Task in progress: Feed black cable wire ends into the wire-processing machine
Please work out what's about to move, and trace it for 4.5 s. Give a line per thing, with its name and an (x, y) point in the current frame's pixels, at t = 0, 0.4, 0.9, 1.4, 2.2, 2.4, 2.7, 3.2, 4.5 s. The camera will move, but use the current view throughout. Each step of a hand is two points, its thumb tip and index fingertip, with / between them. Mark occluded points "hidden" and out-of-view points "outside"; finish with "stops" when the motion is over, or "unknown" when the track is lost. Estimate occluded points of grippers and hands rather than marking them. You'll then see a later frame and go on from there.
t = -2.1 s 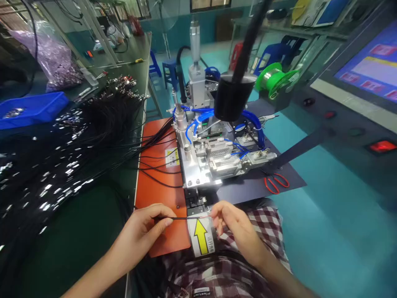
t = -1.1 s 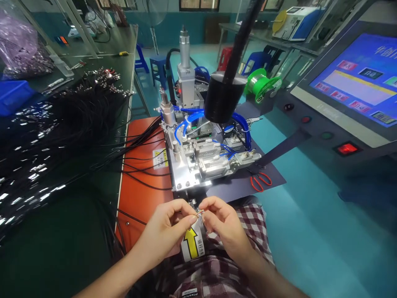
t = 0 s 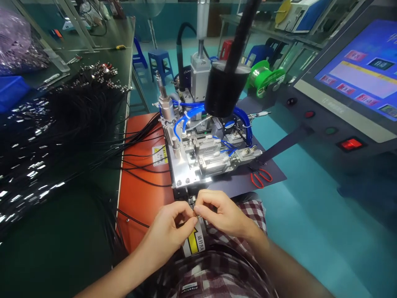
left hand: (198, 218)/(194, 227) (197, 210)/(191, 217) (195, 206)/(195, 207) (196, 204)/(192, 211) (199, 214)/(196, 220) (199, 210)/(194, 215) stops
right hand: (196, 205)/(202, 217) (198, 202)/(199, 206) (195, 206)/(197, 213) (195, 210)/(196, 217) (197, 207)/(200, 214) (200, 199)/(201, 207) (196, 206)/(199, 211) stops

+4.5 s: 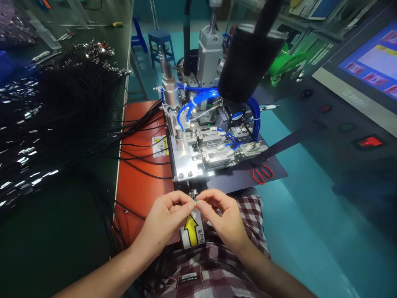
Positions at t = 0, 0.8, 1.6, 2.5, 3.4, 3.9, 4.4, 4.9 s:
black cable with stripped wire ends: (131, 212) (134, 204) (138, 207) (138, 204) stops
left hand: (200, 202)/(193, 209) (200, 208)/(201, 213) (184, 201)/(194, 191) stops
right hand: (199, 201)/(198, 203) (199, 203)/(204, 213) (198, 188)/(202, 195) (199, 188)/(202, 195) (198, 185)/(200, 193) (200, 187)/(200, 193) (203, 186)/(203, 192) (198, 193)/(201, 203)

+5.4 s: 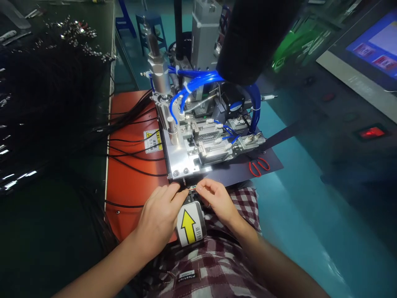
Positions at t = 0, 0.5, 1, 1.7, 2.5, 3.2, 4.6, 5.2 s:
black cable with stripped wire ends: (127, 206) (128, 207) (128, 207) (128, 206) (137, 189) stops
black cable with stripped wire ends: hidden hidden hidden hidden hidden (114, 218) (122, 219) (124, 214)
left hand: (179, 198)/(188, 191) (179, 202)/(189, 192) (181, 201)/(190, 191) (164, 223)/(168, 199) (137, 271)/(137, 287) (176, 214)/(183, 205) (189, 202)/(191, 208) (193, 209)/(197, 219)
right hand: (197, 185)/(199, 193) (194, 182)/(198, 190) (194, 182)/(199, 191) (194, 182)/(197, 191) (219, 184)/(218, 192) (197, 202)/(197, 208) (205, 211)/(197, 202) (197, 199)/(195, 206)

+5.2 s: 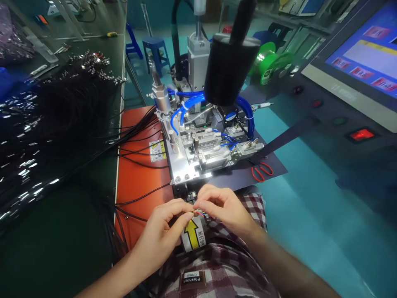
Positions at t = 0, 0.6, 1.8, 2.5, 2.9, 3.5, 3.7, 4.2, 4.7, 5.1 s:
left hand: (194, 212)/(198, 223) (192, 209)/(194, 213) (193, 208)/(192, 210) (195, 209)/(194, 212) (198, 215)/(194, 221) (197, 212)/(194, 218) (194, 213)/(192, 217) (195, 211)/(193, 217) (195, 212)/(197, 212) (189, 204)/(192, 204)
right hand: (197, 203)/(196, 210) (201, 200)/(203, 212) (197, 207)/(200, 216) (198, 205)/(200, 213) (198, 210)/(202, 216) (197, 207)/(201, 213) (196, 216)/(200, 220) (199, 209)/(198, 213) (196, 207)/(201, 216) (197, 196)/(201, 203)

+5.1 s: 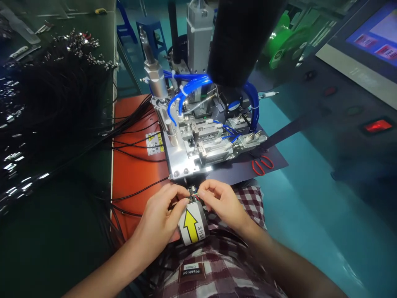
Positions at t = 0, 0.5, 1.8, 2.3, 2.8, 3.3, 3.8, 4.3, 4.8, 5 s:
left hand: (188, 200)/(191, 199) (185, 197)/(195, 190) (182, 200)/(193, 190) (183, 201)/(193, 189) (182, 201)/(193, 190) (183, 199)/(193, 192) (183, 200)/(192, 191) (182, 199)/(191, 192) stops
right hand: (197, 192)/(201, 199) (195, 185)/(199, 191) (197, 186)/(200, 192) (199, 186)/(200, 191) (198, 185)/(197, 189) (200, 186)/(199, 190) (202, 183)/(201, 189) (197, 185)/(197, 191) (196, 191)/(198, 198) (200, 191)/(199, 198)

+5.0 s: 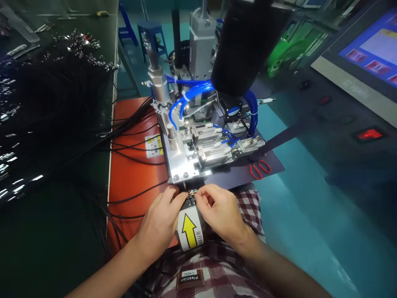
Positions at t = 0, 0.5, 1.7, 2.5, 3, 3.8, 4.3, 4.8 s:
black cable with stripped wire ends: (128, 217) (127, 218) (131, 218) (127, 216) (138, 197) stops
black cable with stripped wire ends: hidden hidden hidden hidden hidden (117, 238) (129, 229) (127, 229)
left hand: (179, 203)/(189, 194) (177, 206)/(187, 194) (179, 206)/(191, 195) (160, 229)/(161, 206) (115, 260)/(132, 268) (179, 233)/(187, 226) (198, 210)/(201, 216) (200, 211)/(202, 219)
right hand: (199, 194)/(198, 202) (196, 190)/(198, 198) (193, 186)/(197, 195) (210, 181)/(207, 189) (219, 186)/(217, 198) (206, 213)/(193, 217) (204, 206)/(206, 207) (213, 201)/(209, 213)

